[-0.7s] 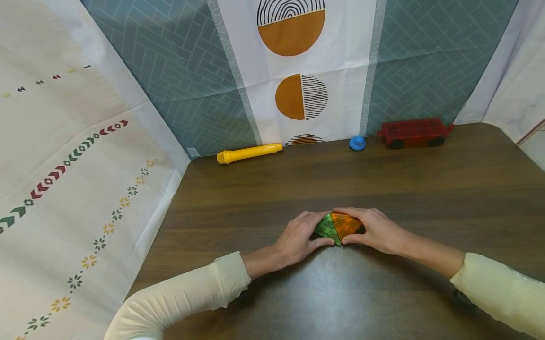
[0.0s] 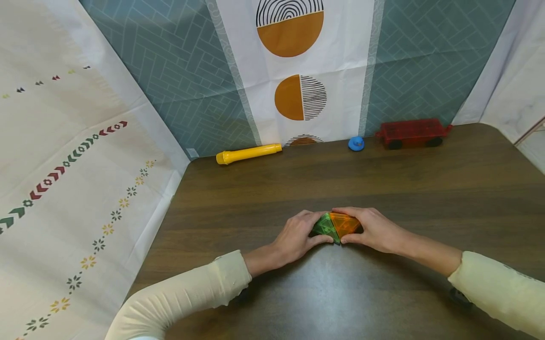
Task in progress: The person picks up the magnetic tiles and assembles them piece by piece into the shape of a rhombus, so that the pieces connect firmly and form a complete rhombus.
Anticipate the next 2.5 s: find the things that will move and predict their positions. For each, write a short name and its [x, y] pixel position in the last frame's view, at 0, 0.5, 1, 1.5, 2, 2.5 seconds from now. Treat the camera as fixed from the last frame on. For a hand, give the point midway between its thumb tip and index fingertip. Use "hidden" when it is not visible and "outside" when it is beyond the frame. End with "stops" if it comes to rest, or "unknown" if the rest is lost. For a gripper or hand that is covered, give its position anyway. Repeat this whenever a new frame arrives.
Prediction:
right hand: [335, 225] [343, 220] [347, 221] [347, 221] [342, 226] [344, 225]

